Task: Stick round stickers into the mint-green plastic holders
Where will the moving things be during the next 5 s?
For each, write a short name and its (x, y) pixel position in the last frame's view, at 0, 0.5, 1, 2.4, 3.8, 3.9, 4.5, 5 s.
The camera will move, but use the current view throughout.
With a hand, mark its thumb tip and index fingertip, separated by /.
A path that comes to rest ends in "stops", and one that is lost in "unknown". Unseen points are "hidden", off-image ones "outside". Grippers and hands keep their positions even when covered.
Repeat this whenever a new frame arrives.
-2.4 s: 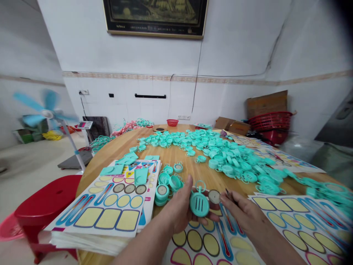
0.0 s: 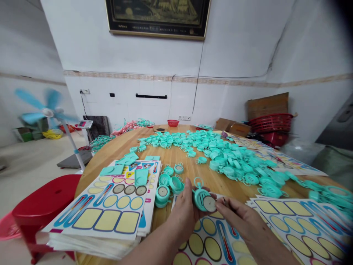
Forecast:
mint-green round plastic holder: (202, 199) (206, 196) (209, 197) (210, 198) (208, 199) stops
left hand: (189, 177)/(207, 188) (195, 179)/(207, 184) (198, 183)/(207, 179) (200, 184)/(209, 183) stops
right hand: (214, 201)/(212, 204) (217, 198)/(217, 204) (217, 200)/(214, 201) (217, 200)/(213, 202) (216, 203)/(216, 210) (216, 204)/(215, 210) (216, 204)/(216, 213) (216, 203)/(217, 209)

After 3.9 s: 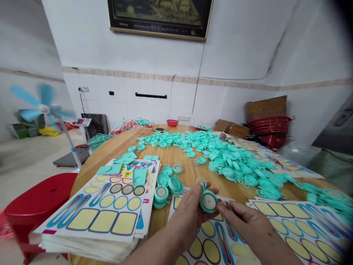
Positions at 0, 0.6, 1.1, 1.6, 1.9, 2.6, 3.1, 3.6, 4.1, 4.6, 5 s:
mint-green round plastic holder: (208, 201) (207, 202) (208, 203) (196, 196) (196, 197) (197, 198) (200, 197) (210, 206) (212, 210) stops
round dial sticker: (208, 201) (208, 202) (210, 205) (214, 201) (217, 200) (217, 204) (225, 199) (218, 207) (213, 210) stops
dark metal tweezers: (228, 206) (228, 207) (231, 205) (239, 206) (243, 206) (245, 208) (250, 201) (243, 207) (237, 210) stops
left hand: (200, 184)/(209, 185) (200, 183)/(211, 185) (200, 183)/(211, 185) (214, 202)/(205, 183) (213, 202)/(204, 187) (212, 204)/(204, 191) (199, 182)/(207, 186) (206, 186)/(217, 196) (208, 188)/(220, 202) (206, 190)/(217, 200) (207, 191)/(217, 199)

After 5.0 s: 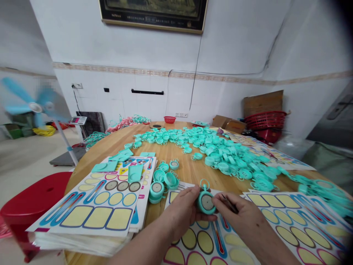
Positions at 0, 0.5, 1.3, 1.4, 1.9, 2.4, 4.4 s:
mint-green round plastic holder: (207, 202) (207, 203) (210, 203) (208, 201) (204, 198) (164, 170) (158, 180)
dark metal tweezers: (229, 203) (228, 205) (229, 206) (227, 207) (227, 202) (224, 201) (225, 192)
left hand: (201, 185)/(210, 192) (201, 186)/(210, 192) (208, 187)/(213, 193) (217, 196)/(215, 196) (213, 197)/(214, 195) (168, 170)/(167, 166) (192, 175)/(199, 181)
right hand: (213, 199)/(213, 206) (214, 199)/(216, 208) (215, 199)/(219, 208) (215, 200)/(218, 208) (212, 198)/(215, 199) (213, 195)/(212, 197) (212, 187)/(209, 194)

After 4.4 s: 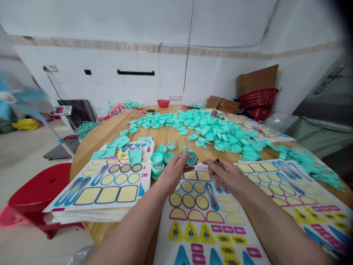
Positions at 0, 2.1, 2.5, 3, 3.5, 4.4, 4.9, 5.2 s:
mint-green round plastic holder: (190, 158) (184, 162) (185, 163) (194, 176) stops
dark metal tweezers: (219, 163) hidden hidden hidden hidden hidden (215, 196) (216, 198)
colorful sticker sheet: (203, 218) (312, 202) (279, 190) stops
left hand: (189, 152)/(196, 157) (183, 152)/(184, 156) (184, 154)/(187, 158) (196, 166)/(197, 171) stops
right hand: (208, 160)/(205, 167) (222, 159)/(219, 167) (199, 183)/(196, 188) (207, 189)/(208, 195) (210, 193)/(211, 201) (211, 195)/(212, 201) (211, 195)/(212, 202) (210, 197)/(211, 204)

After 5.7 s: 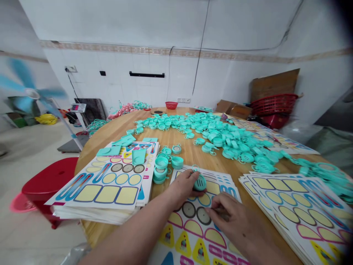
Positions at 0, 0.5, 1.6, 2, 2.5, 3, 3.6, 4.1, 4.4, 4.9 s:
mint-green round plastic holder: (200, 183) (198, 180) (198, 175) (198, 173) (198, 172) (200, 172) (201, 172) (202, 174) (191, 166) (207, 184)
round dial sticker: (204, 216) (204, 216) (204, 213) (211, 180) (212, 179) (216, 178) (216, 177) (218, 180) (221, 179) (214, 184)
dark metal tweezers: (220, 211) hidden (222, 208) (232, 179) (233, 181) (235, 184) (235, 183) (234, 185) (239, 183) (231, 186)
right hand: (211, 207)/(215, 211) (207, 206)/(210, 210) (208, 204)/(215, 209) (217, 174)/(221, 181) (221, 175)/(221, 178) (220, 179)/(218, 183) (222, 177)/(220, 182) (220, 179)/(222, 189) (225, 177)/(223, 185) (219, 183)/(217, 190)

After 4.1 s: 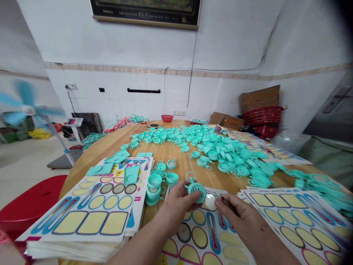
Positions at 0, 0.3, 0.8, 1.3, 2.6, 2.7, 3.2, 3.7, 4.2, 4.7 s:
round dial sticker: hidden hidden hidden hidden hidden hidden hidden hidden (184, 175) (169, 198)
mint-green round plastic holder: (196, 193) (185, 185) (202, 204) (204, 209) (204, 211) (204, 211) (204, 204) (206, 207) (183, 176) (169, 198)
round dial sticker: (211, 202) (215, 200) (207, 206) (206, 210) (204, 211) (204, 211) hidden hidden hidden hidden
dark metal tweezers: (229, 205) (234, 203) (227, 207) (226, 211) (224, 212) (224, 212) (221, 214) (225, 211) hidden hidden
left hand: (204, 191)/(200, 185) (195, 183)/(189, 182) (198, 181)/(209, 196) (201, 189)/(210, 199) (200, 190)/(210, 200) (200, 189)/(209, 200) (212, 203)/(212, 202) (209, 203)/(206, 186) (206, 218)/(211, 222) (200, 210)/(206, 210)
right hand: (215, 199)/(218, 211) (219, 197)/(219, 205) (214, 204)/(213, 211) (210, 206)/(211, 216) (209, 207)/(213, 219) (209, 207)/(212, 217) (212, 211)/(214, 208) (210, 205)/(205, 200) (187, 172)/(188, 178) (205, 165)/(208, 170)

